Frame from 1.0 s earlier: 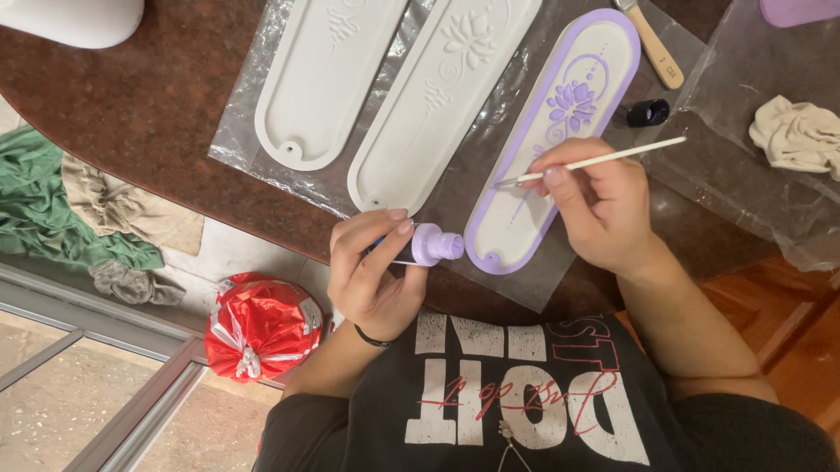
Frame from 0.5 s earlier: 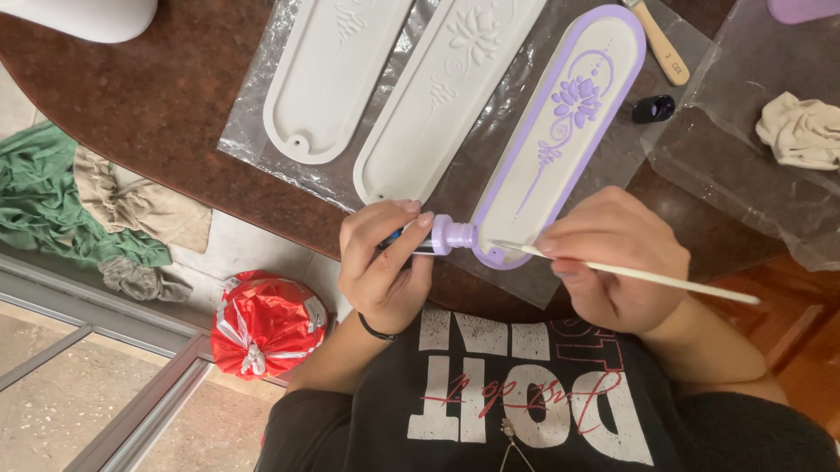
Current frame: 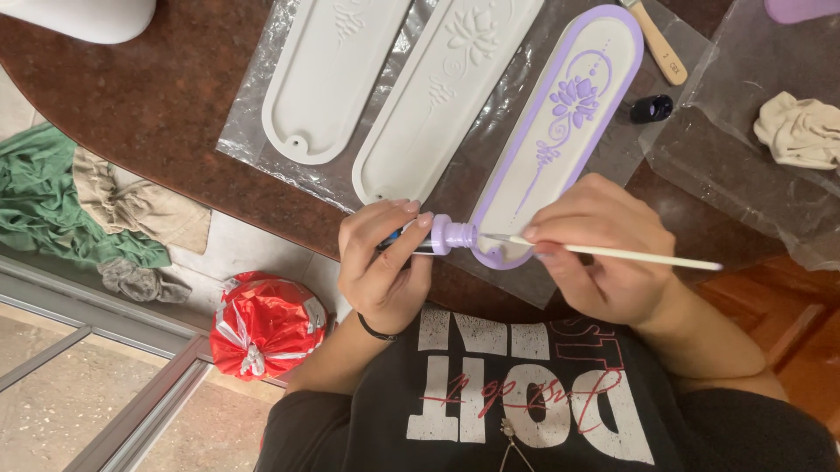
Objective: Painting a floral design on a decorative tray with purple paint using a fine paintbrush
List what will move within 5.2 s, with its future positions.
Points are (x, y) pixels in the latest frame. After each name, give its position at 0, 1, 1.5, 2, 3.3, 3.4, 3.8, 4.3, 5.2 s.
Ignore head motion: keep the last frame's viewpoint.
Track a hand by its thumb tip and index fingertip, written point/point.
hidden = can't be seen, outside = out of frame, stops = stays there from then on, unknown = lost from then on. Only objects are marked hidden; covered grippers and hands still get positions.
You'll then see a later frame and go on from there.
fine white paintbrush: (601, 252) (582, 186) (595, 211) (545, 275) (611, 283) (666, 277) (698, 93) (688, 250) (654, 301)
small purple paint bottle: (423, 236) (416, 237) (417, 238) (417, 241) (416, 234) (421, 234) (448, 244) (524, 280) (550, 300)
black bottle cap: (651, 109) (651, 109) (651, 109) (651, 109) (651, 109) (651, 109) (651, 109) (623, 267) (621, 294)
left hand: (408, 222)/(423, 219) (424, 219)/(417, 217) (424, 222)/(416, 219) (426, 223)/(416, 221) (426, 219)/(414, 216) (427, 227)/(409, 216) (478, 249)/(453, 215) (547, 294)/(548, 254) (563, 301)/(584, 276)
right hand: (547, 239)/(537, 236) (536, 192)/(525, 190) (544, 201)/(545, 200) (519, 250)/(508, 249) (566, 261)/(541, 257) (629, 251)/(603, 238) (626, 127)/(666, 76) (604, 255)/(619, 250) (596, 297)/(608, 270)

